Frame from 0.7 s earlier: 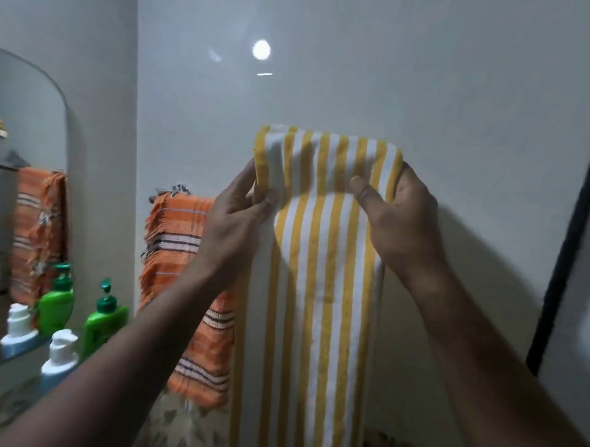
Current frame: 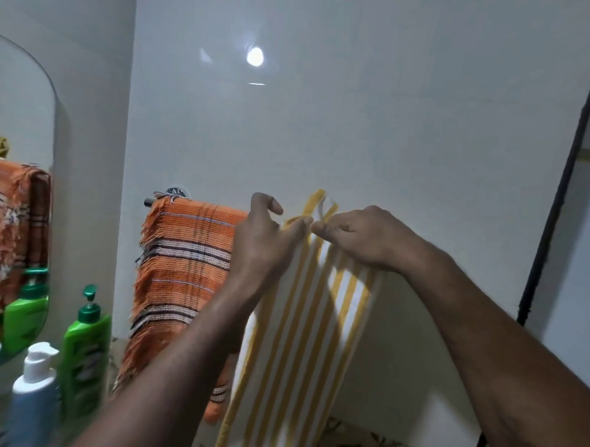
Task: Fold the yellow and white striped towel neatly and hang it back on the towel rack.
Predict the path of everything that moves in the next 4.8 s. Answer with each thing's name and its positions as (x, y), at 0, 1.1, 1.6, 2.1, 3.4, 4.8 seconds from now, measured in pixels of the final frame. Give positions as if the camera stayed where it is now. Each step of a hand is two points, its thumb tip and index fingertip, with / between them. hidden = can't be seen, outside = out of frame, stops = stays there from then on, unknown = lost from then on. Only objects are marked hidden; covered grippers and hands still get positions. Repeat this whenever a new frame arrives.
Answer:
yellow and white striped towel: (300, 332) (332, 346) (320, 341) (332, 346) (330, 344) (328, 314)
left hand: (309, 215)/(280, 212) (308, 271)/(317, 263) (310, 207)/(277, 194) (298, 287)/(298, 273) (307, 242)/(306, 227) (281, 376)/(281, 368)
right hand: (310, 216)/(323, 241) (369, 307)/(402, 305) (369, 222)/(389, 217) (373, 282)/(405, 285) (382, 240)/(387, 258) (329, 408)/(354, 429)

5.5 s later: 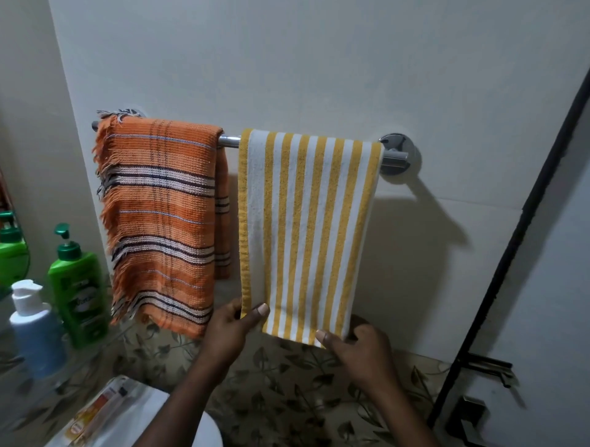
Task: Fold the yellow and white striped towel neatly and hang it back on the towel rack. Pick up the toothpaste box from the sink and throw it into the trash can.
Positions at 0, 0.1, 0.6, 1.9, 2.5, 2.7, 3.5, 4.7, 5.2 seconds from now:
orange and white toothpaste box: (94, 412) (94, 412) (94, 412) (94, 412) (94, 412) (94, 412) (94, 412) outside outside
left hand: (263, 307)/(266, 301) (265, 307)/(268, 301) (264, 310)/(256, 295) (237, 397)/(239, 401) (199, 432)/(207, 429) (186, 423)/(188, 431) outside outside unknown
right hand: (319, 331)/(352, 349) (318, 331)/(348, 353) (321, 330)/(344, 333) (268, 405)/(274, 414) (210, 422)/(219, 424) (190, 420)/(199, 418) outside/(112, 431) outside outside

